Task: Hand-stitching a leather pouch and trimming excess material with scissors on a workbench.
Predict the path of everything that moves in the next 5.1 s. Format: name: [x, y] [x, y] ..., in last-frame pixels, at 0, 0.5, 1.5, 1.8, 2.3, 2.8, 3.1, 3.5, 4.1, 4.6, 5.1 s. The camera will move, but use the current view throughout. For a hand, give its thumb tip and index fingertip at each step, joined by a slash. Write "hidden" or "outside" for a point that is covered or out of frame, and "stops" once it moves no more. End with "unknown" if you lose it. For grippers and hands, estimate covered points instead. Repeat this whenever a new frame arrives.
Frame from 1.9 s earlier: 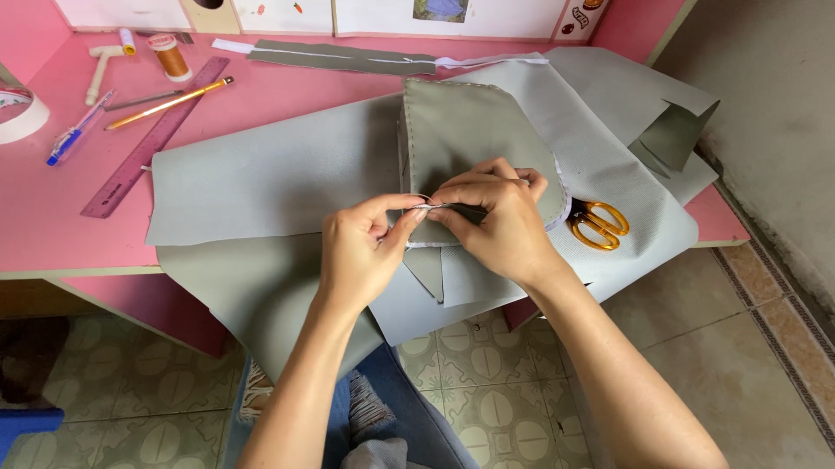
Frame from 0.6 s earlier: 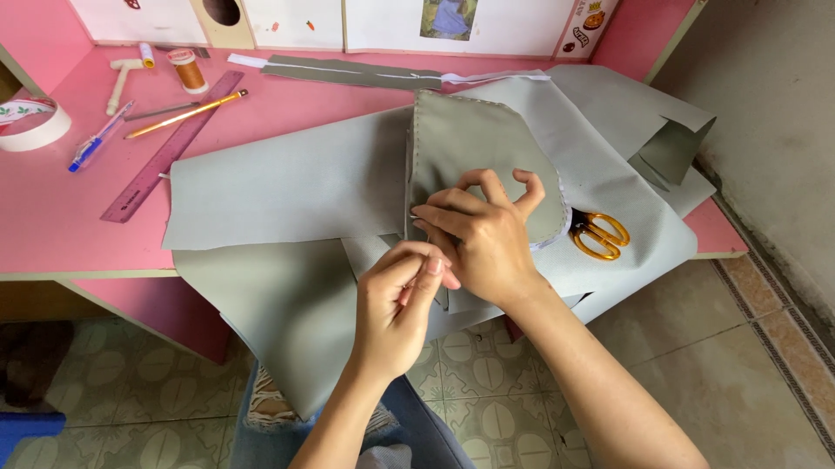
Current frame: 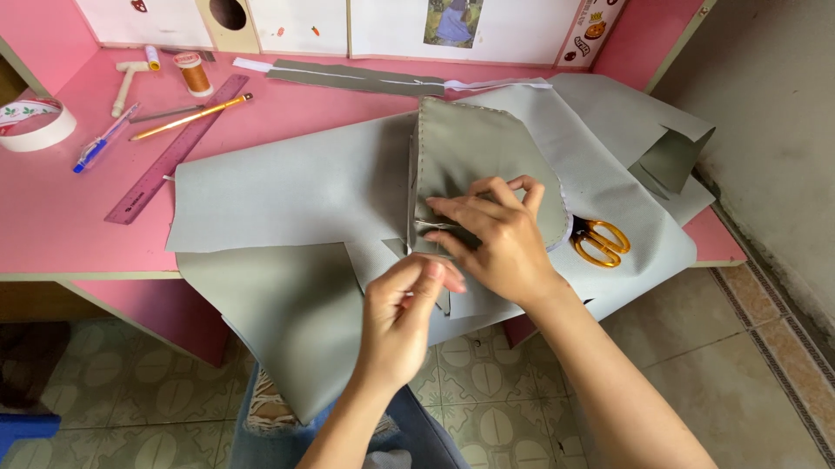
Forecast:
gray-green leather pouch: [483, 176] [477, 179] [496, 183] [488, 181] [473, 176] [473, 176] [473, 176] [473, 176] [476, 165] [472, 158] [472, 155]
sewing needle with thread: hidden [430, 306] hidden hidden hidden hidden [459, 273] [458, 257] [456, 235] [444, 225] [443, 224]
left hand: [435, 266]/[457, 290] [431, 259]/[447, 300] [438, 226]/[441, 241] [410, 223]/[414, 224] [344, 231]/[383, 209] [412, 285]/[415, 220] [445, 304]/[458, 261] [469, 304]/[510, 334] [435, 220]/[440, 217] [427, 212]/[430, 214] [426, 212]/[429, 214]
right hand: [425, 235]/[430, 200] [431, 223]/[420, 223] [490, 266]/[489, 254] [472, 255]/[478, 259] [509, 270]/[513, 254] [455, 286]/[450, 259] [461, 286]/[459, 268] [486, 293]/[486, 293] [472, 238]/[477, 227] [448, 239]/[437, 244] [447, 234]/[435, 240]

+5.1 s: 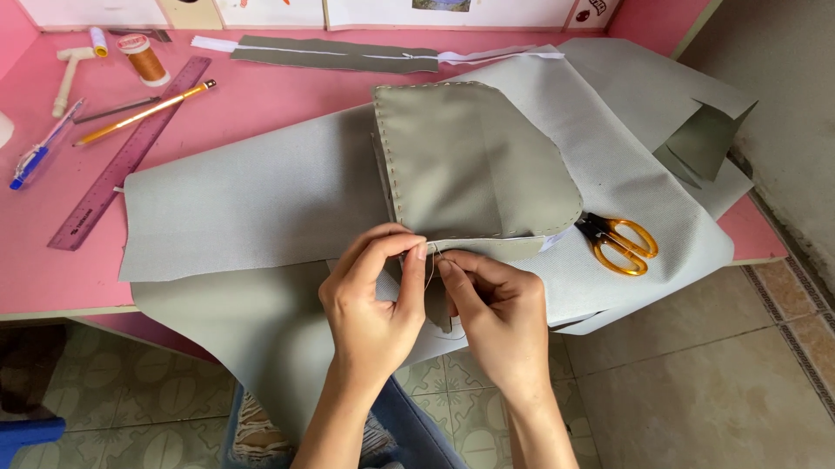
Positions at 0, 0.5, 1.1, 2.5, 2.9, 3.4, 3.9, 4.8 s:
gray-green leather pouch: [472, 172] [469, 168] [466, 168] [467, 173] [457, 186] [466, 190] stops
sewing needle with thread: [438, 254] [439, 255] [436, 249] [432, 234] [433, 242] [434, 252] [421, 252] [643, 84]
left hand: [415, 243]/[420, 245] [416, 254]/[423, 248] [418, 245]/[417, 240] [413, 256]/[420, 250] [408, 259]/[417, 259] [412, 261]/[421, 262] [411, 262]/[416, 265] [408, 271]/[415, 263]
right hand: [444, 263]/[429, 269] [444, 267]/[430, 265] [440, 264]/[430, 261] [465, 268]/[456, 276] [455, 229]/[447, 235] [449, 227]/[437, 248] [424, 232]/[414, 231] [647, 94]/[616, 94]

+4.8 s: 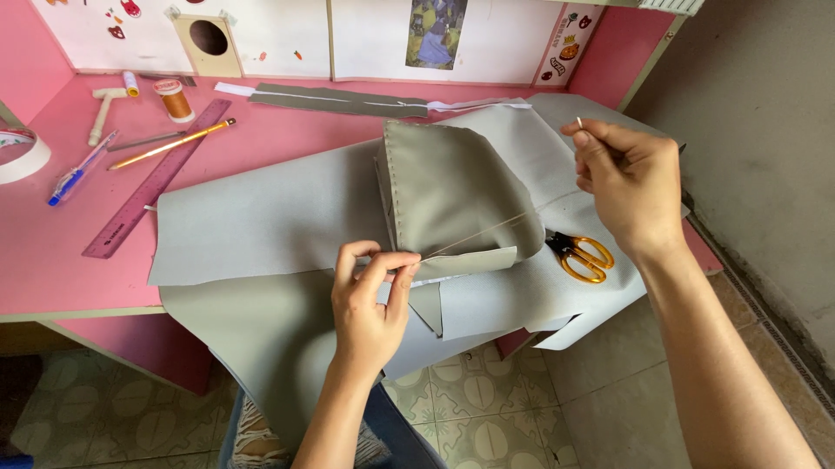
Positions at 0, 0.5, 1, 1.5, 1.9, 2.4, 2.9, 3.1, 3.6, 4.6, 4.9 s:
sewing needle with thread: [579, 125] [440, 255] [437, 257] [437, 259] [438, 260] [439, 257] [440, 247] [440, 249] [485, 225] [477, 242] [443, 214]
left hand: [408, 264]/[414, 257] [425, 270]/[423, 266] [436, 267]/[424, 264] [430, 268]/[425, 269] [433, 270]/[425, 266] [438, 270]/[428, 259] [424, 255]/[423, 255] [437, 261]/[426, 253] [437, 257]/[422, 255] [425, 248]/[418, 239] [415, 250]/[417, 249]
right hand: [582, 132]/[561, 132] [466, 229]/[445, 225] [448, 248]/[436, 242] [448, 247]/[435, 242] [443, 248]/[431, 246] [447, 241]/[434, 238] [440, 233]/[436, 220] [439, 234]/[436, 217] [493, 217]/[482, 196] [488, 246]/[481, 238] [446, 207]/[448, 197]

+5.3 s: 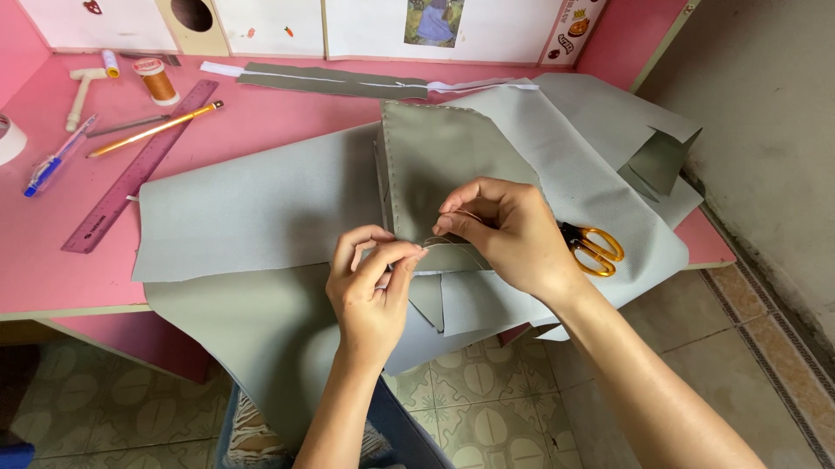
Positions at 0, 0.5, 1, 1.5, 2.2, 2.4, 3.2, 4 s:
gray-green leather pouch: [451, 185] [451, 184] [450, 185] [454, 188] [461, 192] [461, 191] [466, 191] [469, 191]

